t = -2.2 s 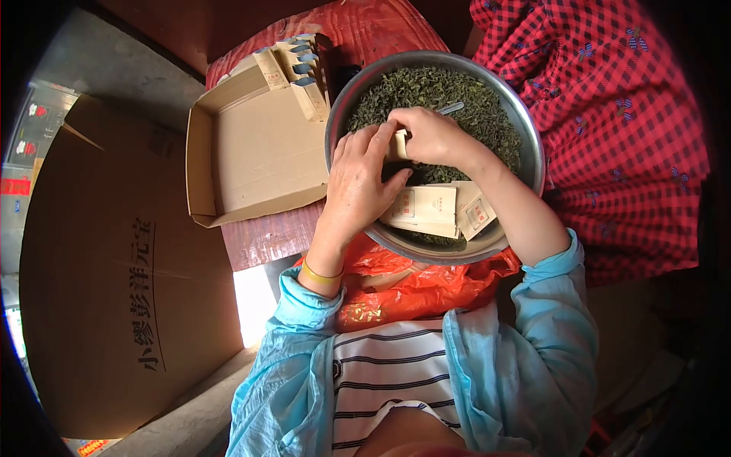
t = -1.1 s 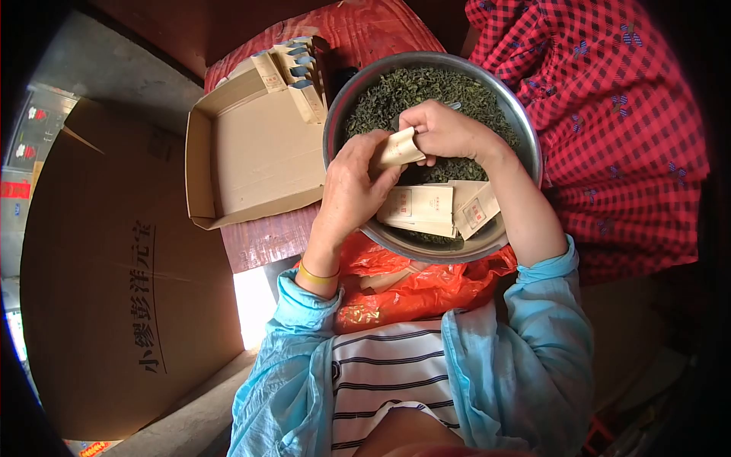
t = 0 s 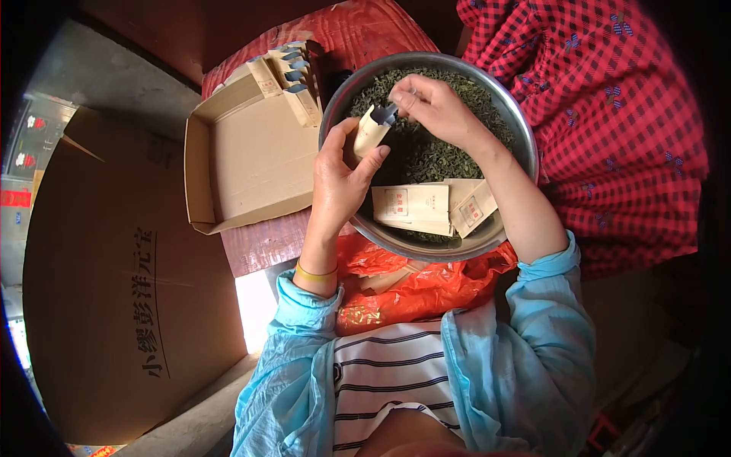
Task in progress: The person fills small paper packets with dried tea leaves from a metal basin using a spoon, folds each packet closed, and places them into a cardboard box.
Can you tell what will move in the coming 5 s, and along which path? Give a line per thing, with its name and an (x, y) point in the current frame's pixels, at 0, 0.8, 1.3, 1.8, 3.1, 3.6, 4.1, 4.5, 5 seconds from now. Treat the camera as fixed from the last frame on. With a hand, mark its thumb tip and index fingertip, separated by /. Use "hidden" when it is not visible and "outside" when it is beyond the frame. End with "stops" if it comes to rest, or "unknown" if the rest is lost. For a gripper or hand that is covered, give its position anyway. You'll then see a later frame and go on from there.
kraft paper tea packet: (370, 133) (372, 135) (369, 136) (370, 132) (368, 132) (369, 134) (369, 133) (370, 135) (363, 146)
small metal spoon: (394, 109) (413, 95) (381, 106) (401, 119) (410, 95) (389, 97) (399, 115) (388, 92) (355, 120)
right hand: (392, 100)/(389, 100) (424, 65)/(421, 75) (393, 106)/(399, 96) (398, 99)/(407, 101) (416, 68)/(418, 75) (414, 86)/(414, 88) (404, 83)/(409, 88) (419, 75)/(418, 83) (372, 133)/(381, 126)

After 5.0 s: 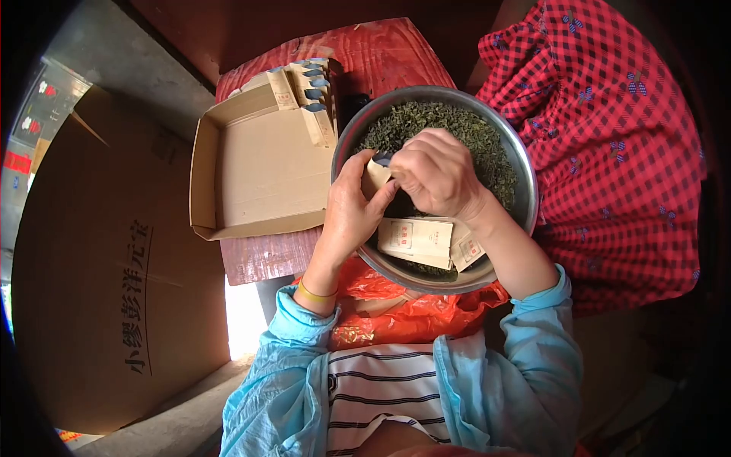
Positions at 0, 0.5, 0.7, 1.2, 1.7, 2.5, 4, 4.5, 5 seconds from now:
kraft paper tea packet: (376, 176) (378, 172) (370, 170) (412, 126) (375, 142) (417, 133) (392, 170) (383, 165) (388, 138)
small metal spoon: (387, 162) (414, 148) (417, 150) (426, 154) stops
left hand: (395, 185)/(373, 154) (395, 183)/(374, 152) (381, 177)/(373, 150) (381, 173)/(356, 130) (386, 176)/(370, 139) (391, 180)/(378, 146) (380, 176)/(382, 169) (376, 165)/(375, 157) (372, 131)/(373, 126)
right hand: (391, 168)/(400, 162) (431, 127)/(432, 124) (419, 148)/(407, 127) (416, 134)/(425, 110) (397, 157)/(390, 123) (412, 133)/(407, 115) (402, 180)/(404, 170) (402, 171)/(397, 154) (392, 156)/(395, 135)

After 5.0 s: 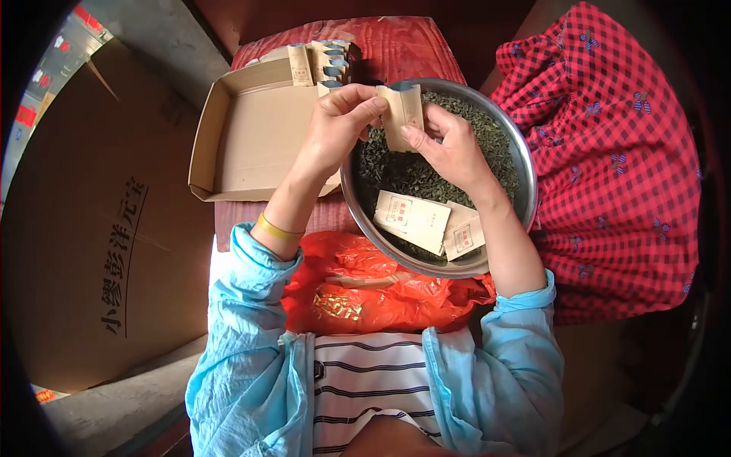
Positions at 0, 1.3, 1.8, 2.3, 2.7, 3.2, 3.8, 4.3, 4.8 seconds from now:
kraft paper tea packet: (401, 118) (297, 64) (304, 64) stops
kraft paper tea packet: (412, 216) (412, 216) (412, 216) (420, 229) (429, 220) (403, 158) (411, 150) (401, 151) (402, 145)
left hand: (387, 107)/(388, 104) (292, 74)/(288, 70) (407, 177)/(415, 168) (413, 243)/(420, 216) (425, 216)/(423, 209) (392, 146)/(390, 138) (416, 178)/(413, 144) (402, 168)/(397, 132) (403, 166)/(400, 126)
right hand: (402, 136)/(407, 118) (409, 131)/(401, 113) (420, 130)/(415, 122) (413, 138)/(406, 132) (415, 135)/(408, 128) (412, 142)/(418, 145) (404, 139)/(436, 144) (420, 126)/(419, 151) (426, 127)/(414, 142)

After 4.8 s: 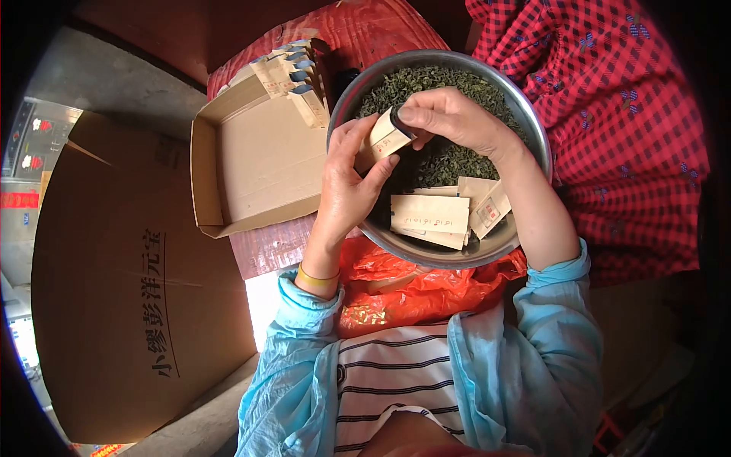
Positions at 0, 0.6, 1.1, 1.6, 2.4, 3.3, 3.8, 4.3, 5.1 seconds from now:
kraft paper tea packet: (385, 137) (387, 138) (395, 149) (388, 152) (385, 146) (385, 144) (374, 141) stops
small metal spoon: (411, 115) (411, 115) (411, 115) (411, 115) (417, 109) (420, 92) (402, 123) (410, 98) (400, 117)
left hand: (393, 159)/(377, 117) (395, 160)/(381, 117) (402, 170)/(392, 132) (394, 163)/(390, 133) (390, 158)/(378, 130) (391, 157)/(377, 129) (387, 146)/(364, 118) stops
right hand: (402, 113)/(398, 130) (405, 128)/(409, 138) (406, 142)/(415, 141) (404, 144)/(415, 142) (426, 102)/(433, 97) (433, 63)/(428, 73) (417, 96)/(421, 99) (416, 83)/(421, 80) (422, 99)/(425, 98)

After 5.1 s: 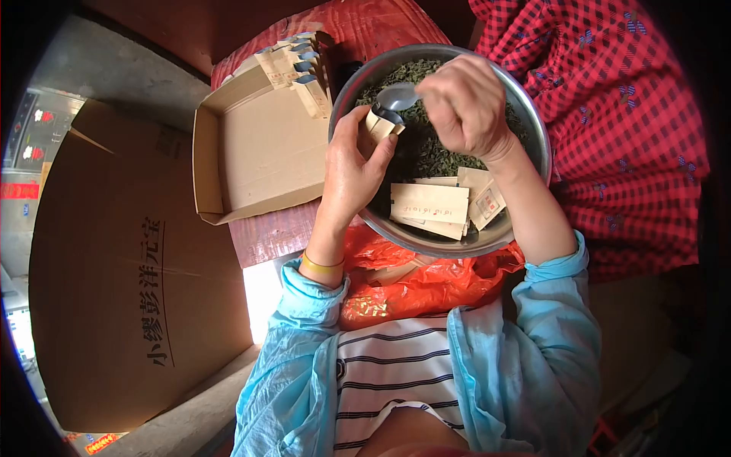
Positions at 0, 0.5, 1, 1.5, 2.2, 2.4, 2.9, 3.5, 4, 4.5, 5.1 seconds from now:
small metal spoon: (405, 96) (431, 87) (416, 89) (431, 83) (413, 91) (405, 112) (405, 96) (375, 118) (397, 115) (384, 109) (353, 129)
right hand: (426, 87)/(429, 86) (443, 57)/(440, 67) (431, 67)/(431, 70) (446, 52)/(440, 66) (423, 71)/(427, 69) (407, 91)/(408, 97) (430, 68)/(423, 74) (387, 125)/(391, 120) (401, 97)/(405, 98) (404, 98)/(406, 95) (372, 135)/(373, 132)

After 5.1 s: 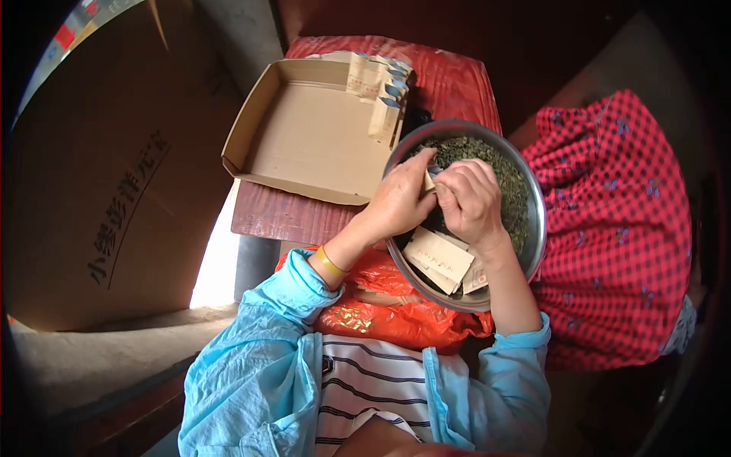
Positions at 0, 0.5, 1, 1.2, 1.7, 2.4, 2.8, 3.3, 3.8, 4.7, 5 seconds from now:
kraft paper tea packet: (429, 182) (422, 171) (470, 155) (463, 161) (446, 175) (441, 177) (439, 184) (438, 192) (354, 87) (362, 80) (381, 85)
small metal spoon: (436, 171) (455, 183) (455, 183) (459, 183) (467, 183) (480, 186) (475, 187) (477, 191) (468, 187) (463, 179) (467, 188)
left hand: (432, 195)/(430, 151) (433, 173)/(440, 145) (446, 187)/(431, 134) (443, 188)/(437, 143) (437, 181)/(441, 167) (438, 183)/(442, 179) (435, 181)/(442, 178) (434, 175)/(435, 176) (346, 76)/(346, 75) (359, 78)/(353, 74) (383, 72)/(385, 71)
right hand: (441, 183)/(443, 181) (469, 174)/(468, 156) (477, 160)/(485, 148) (463, 166)/(474, 154) (437, 191)/(443, 170) (451, 179)/(459, 169) (445, 181)/(456, 177) (450, 172)/(458, 173) (479, 161)/(469, 169) (472, 160)/(466, 171) (469, 170)/(470, 171)

